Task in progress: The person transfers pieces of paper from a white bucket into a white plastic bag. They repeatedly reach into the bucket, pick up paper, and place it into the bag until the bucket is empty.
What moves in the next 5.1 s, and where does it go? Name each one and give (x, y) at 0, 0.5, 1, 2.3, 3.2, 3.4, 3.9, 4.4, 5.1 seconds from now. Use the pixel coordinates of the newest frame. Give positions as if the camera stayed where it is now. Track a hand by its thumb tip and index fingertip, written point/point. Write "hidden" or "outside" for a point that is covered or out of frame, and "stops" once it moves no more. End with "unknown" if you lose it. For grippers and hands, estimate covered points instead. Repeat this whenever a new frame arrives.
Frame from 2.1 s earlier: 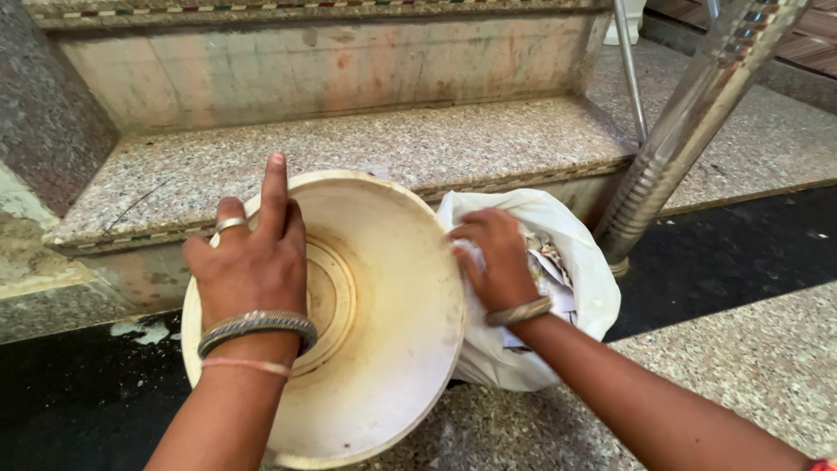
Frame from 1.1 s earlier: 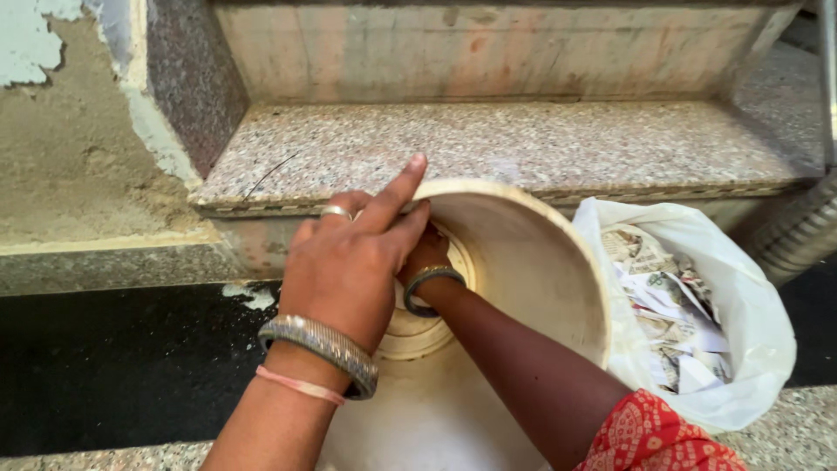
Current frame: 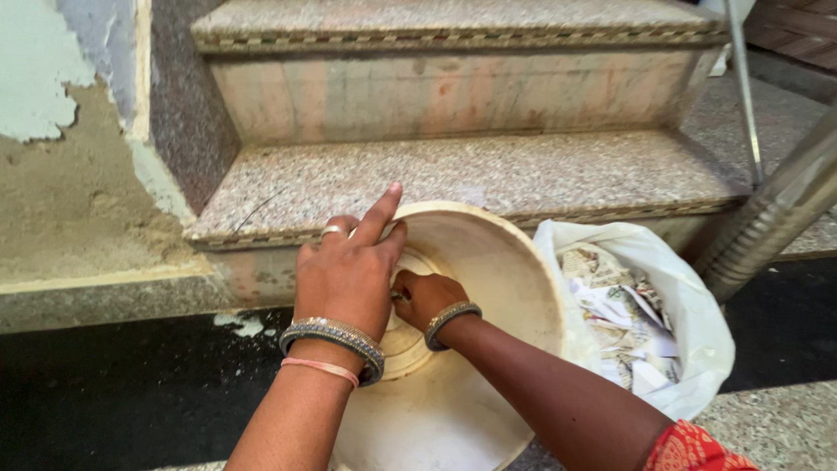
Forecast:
white plastic bucket: (429, 338) (432, 332) (431, 332) (453, 338) (423, 332) (426, 333) (441, 334) (443, 334) (443, 347)
small dark crumpled paper scrap: (398, 296) (462, 278) (612, 260) hidden hidden hidden hidden hidden hidden
left hand: (385, 263)/(397, 234) (384, 268)/(388, 222) (399, 265)/(400, 220) (392, 282)/(441, 239) (362, 279)/(403, 226) (359, 273)/(400, 228) (382, 275)/(392, 239) (388, 273)/(397, 240) (365, 285)/(389, 251)
right hand: (397, 303)/(403, 293) (465, 290)/(470, 272) (610, 267)/(617, 259) (409, 351)/(382, 319) (370, 333)/(377, 301) (372, 338)/(375, 304) (445, 338)/(446, 290) (573, 304)/(590, 260) (564, 302)/(551, 287)

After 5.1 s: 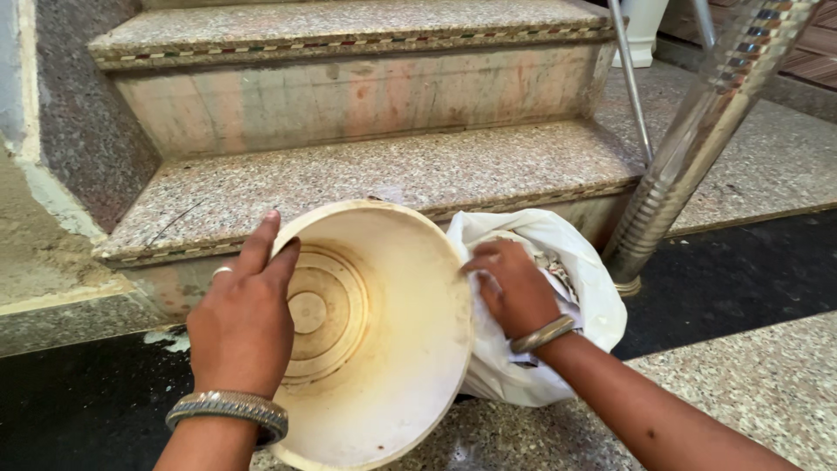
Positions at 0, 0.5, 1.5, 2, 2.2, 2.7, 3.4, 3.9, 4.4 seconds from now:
white plastic bucket: (353, 335) (342, 328) (332, 319) (330, 319) (337, 322) (350, 328) (356, 335) (362, 330) (345, 330)
small white paper scrap: hidden hidden hidden hidden (346, 384) (382, 350) (444, 290) hidden hidden
left hand: (268, 283)/(293, 249) (258, 297)/(297, 263) (243, 294)/(275, 263) (245, 294)/(275, 267) (241, 300)/(277, 263) (272, 296)/(290, 260) (278, 301)/(295, 270) (264, 307)/(286, 274) (243, 321)/(255, 276)
right hand: (479, 283)/(467, 270) (360, 308)/(340, 283) (320, 380)/(311, 374) (347, 372)/(334, 370) (349, 381)/(357, 381) (317, 402)/(329, 400) (455, 284)/(451, 277) (516, 271)/(513, 266) (512, 274)/(515, 267)

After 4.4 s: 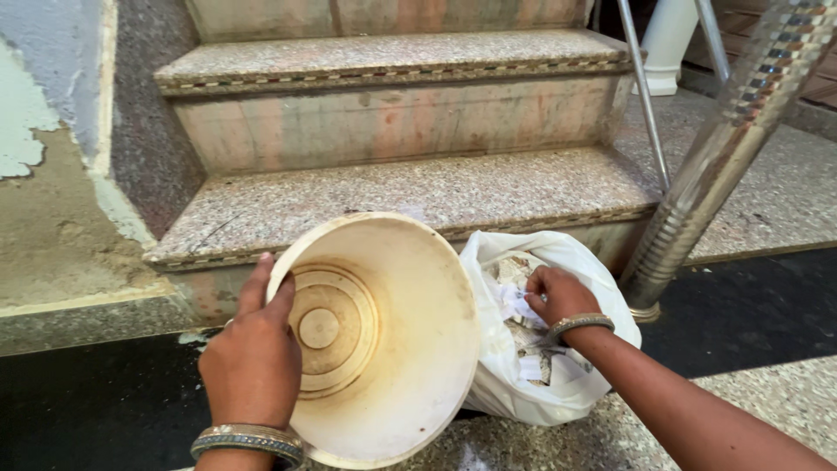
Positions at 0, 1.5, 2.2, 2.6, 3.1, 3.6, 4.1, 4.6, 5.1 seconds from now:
white plastic bucket: (369, 340) (365, 339) (365, 341) (312, 339) (317, 343) (304, 351) (304, 362) (309, 351) (330, 312)
left hand: (278, 325)/(291, 286) (253, 352)/(276, 301) (283, 360)/(301, 347) (345, 397)/(361, 379) (436, 416)/(441, 381) (444, 433)/(447, 410) (440, 451)/(441, 441) (417, 454)/(442, 412) (403, 423)/(380, 354)
right hand: (530, 298)/(534, 292) (335, 322)/(340, 278) (322, 280)/(293, 280) (366, 295)/(353, 301) (462, 312)/(415, 319) (462, 334)/(422, 353) (449, 351)/(440, 362) (452, 338)/(434, 349) (328, 294)/(340, 255)

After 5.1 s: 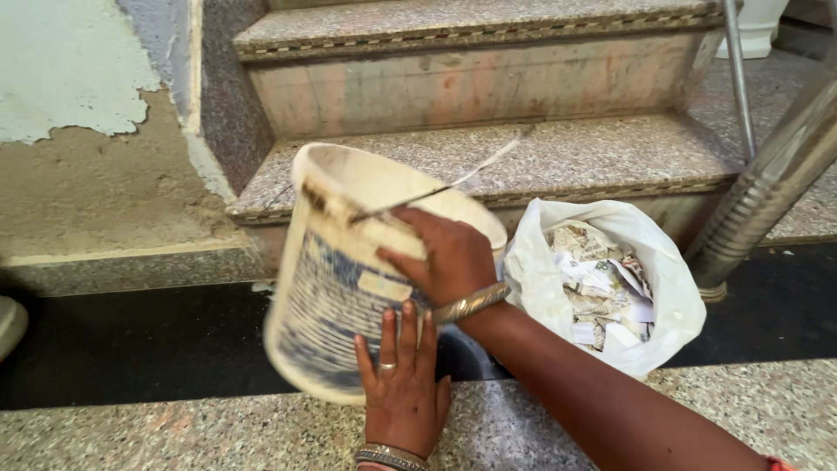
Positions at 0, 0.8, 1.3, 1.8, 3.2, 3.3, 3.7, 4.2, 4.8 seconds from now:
white plastic bucket: (379, 272) (360, 267) stops
white plastic bag of paper scraps: (603, 288) (603, 288) (603, 288) (603, 288) (583, 290) (592, 268) (595, 285) (585, 300) (578, 291)
left hand: (445, 382)/(426, 315) (396, 345)/(328, 316) (422, 342)/(406, 287) (485, 305)/(466, 249) (522, 217)/(520, 213) (521, 194)/(523, 183) (519, 204)/(521, 197) (535, 290)/(496, 276) (522, 238)/(507, 242)
right hand: (381, 253)/(393, 216) (440, 274)/(499, 230) (422, 323)/(419, 259) (486, 304)/(473, 247) (660, 226)/(653, 231) (681, 208)/(670, 207) (683, 229)/(690, 224) (654, 295)/(655, 297) (671, 259)/(672, 242)

